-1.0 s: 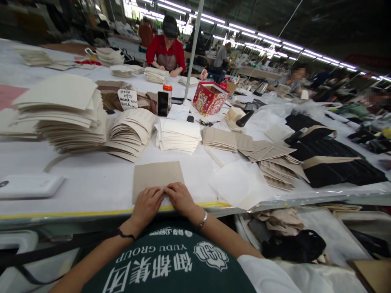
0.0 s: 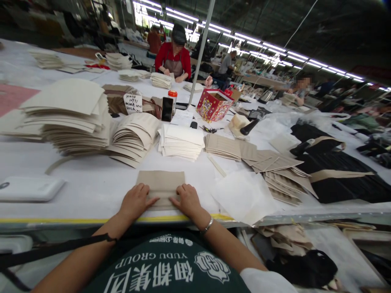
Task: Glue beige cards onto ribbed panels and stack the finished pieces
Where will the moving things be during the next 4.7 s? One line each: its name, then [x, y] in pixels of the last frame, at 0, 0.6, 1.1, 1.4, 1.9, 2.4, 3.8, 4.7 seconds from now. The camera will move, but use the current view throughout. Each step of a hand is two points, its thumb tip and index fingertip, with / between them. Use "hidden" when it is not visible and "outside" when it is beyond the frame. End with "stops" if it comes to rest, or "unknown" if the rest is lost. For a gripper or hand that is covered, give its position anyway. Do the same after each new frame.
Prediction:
left hand: [158, 197]/[151, 193] [149, 186]/[146, 185] [151, 184]/[147, 183] [163, 182]/[165, 177] [154, 184]/[154, 174] [155, 186]/[152, 173] [157, 185]/[156, 173] [169, 188]/[170, 176]
right hand: [171, 198]/[177, 195] [175, 190]/[177, 187] [177, 185]/[178, 184] [168, 180]/[165, 177] [182, 181]/[178, 177] [186, 192]/[181, 184] [185, 200]/[182, 195] [182, 185]/[181, 177]

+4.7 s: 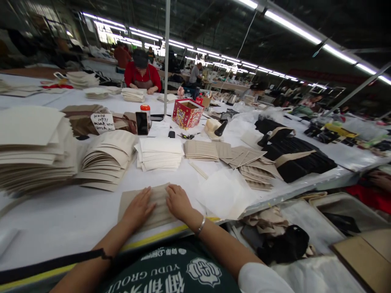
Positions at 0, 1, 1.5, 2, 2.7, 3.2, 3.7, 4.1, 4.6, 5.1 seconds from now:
beige card glued on ribbed panel: [150, 207] [150, 208] [150, 205] [150, 200] [151, 202] [148, 206] [147, 209] [151, 204] [144, 198] [140, 201]
cream flat creasing tool: [198, 169] [198, 169] [194, 165] [185, 171] [182, 200] [143, 178] [140, 186] [190, 205] [201, 197] [164, 184]
left hand: [154, 205]/[153, 192] [142, 205]/[138, 196] [157, 217]/[157, 201] [157, 210]/[153, 193] [144, 201]/[144, 189] [132, 205]/[137, 194] [131, 206]/[137, 194] [143, 200]/[146, 188] [156, 230]/[168, 224] [146, 223]/[154, 208]
right hand: [166, 199]/[164, 190] [170, 210]/[169, 204] [198, 171]/[197, 167] [185, 170]/[183, 171] [179, 202]/[177, 208] [139, 182]/[140, 186] [136, 192]/[138, 196] [183, 206]/[182, 209] [193, 195]/[191, 197] [159, 188]/[160, 193]

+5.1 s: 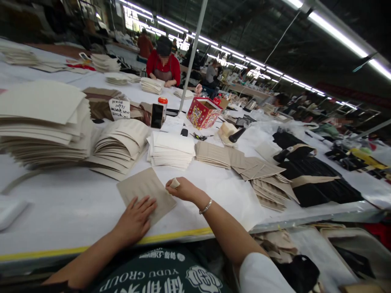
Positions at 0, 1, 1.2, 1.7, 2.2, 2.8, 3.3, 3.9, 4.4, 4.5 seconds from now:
cream flat creasing tool: [174, 184] [156, 172] [165, 191] [157, 193] [153, 180] [155, 199] [148, 194] [153, 215] [149, 217] [146, 209]
left hand: [148, 220]/[158, 206] [145, 218]/[146, 199] [145, 219]/[146, 199] [146, 219]/[146, 199] [146, 221]/[147, 199] [146, 222]/[144, 196] [145, 224]/[136, 193] [137, 230]/[135, 192] stops
right hand: [167, 187]/[167, 192] [153, 175]/[152, 179] [160, 193]/[161, 198] [152, 194]/[155, 197] [149, 185]/[149, 190] [150, 202]/[151, 208] [143, 197]/[144, 203] [146, 220]/[147, 227] [141, 217]/[142, 223] [139, 213]/[140, 219]

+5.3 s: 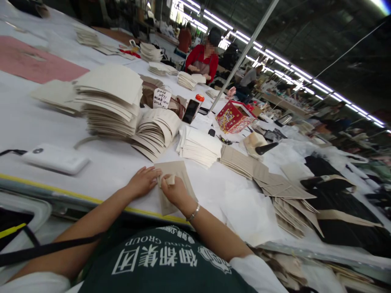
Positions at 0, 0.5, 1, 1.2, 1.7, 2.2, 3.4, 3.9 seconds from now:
cream flat creasing tool: [170, 180] [197, 168] [170, 176] [169, 164] [183, 177] [198, 164] [209, 184] [207, 188]
left hand: [157, 181]/[161, 173] [179, 211]/[187, 201] [172, 215]/[184, 206] [171, 215]/[183, 206] [174, 214]/[185, 205] [175, 214]/[185, 204] [179, 201]/[184, 192] [176, 185]/[178, 179]
right hand: [162, 182]/[160, 186] [199, 172]/[199, 170] [179, 177]/[178, 178] [177, 166]/[175, 167] [192, 179]/[190, 179] [195, 165]/[196, 166] [207, 184]/[204, 184] [203, 189]/[201, 192]

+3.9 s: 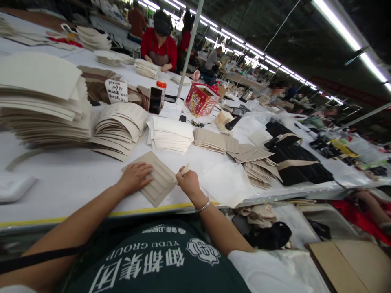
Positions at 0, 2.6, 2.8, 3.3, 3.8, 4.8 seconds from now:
beige card glued on ribbed panel: [152, 178] [211, 137] stops
cream flat creasing tool: [183, 173] [201, 152] [201, 151] hidden hidden [208, 157]
cream ribbed panel: [124, 115] [124, 107] [128, 104] [158, 183] [154, 179] [145, 168]
beige card with white backing: [172, 127] [172, 127] [172, 127] [170, 123] [171, 121] [172, 164]
left hand: [152, 179]/[154, 172] [135, 119]/[129, 121] [124, 105]/[125, 108] [126, 183]/[139, 180] unknown
right hand: [179, 174]/[178, 178] [201, 154]/[204, 155] [200, 153]/[204, 153] [183, 137]/[183, 130] [188, 125]/[186, 125] [166, 179]/[164, 179]

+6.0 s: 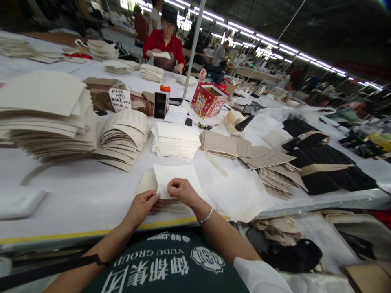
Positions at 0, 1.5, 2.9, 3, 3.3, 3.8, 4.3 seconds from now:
beige card with white backing: [177, 178] [172, 188] [168, 186] [168, 185] [168, 186] stops
left hand: [161, 194]/[161, 199] [160, 183]/[151, 169] [157, 188]/[149, 178] [157, 188]/[149, 178] [158, 189]/[149, 180] [158, 189]/[150, 180] [150, 196]/[146, 182]
right hand: [174, 186]/[174, 187] [219, 187]/[190, 182] [189, 198]/[190, 194] stops

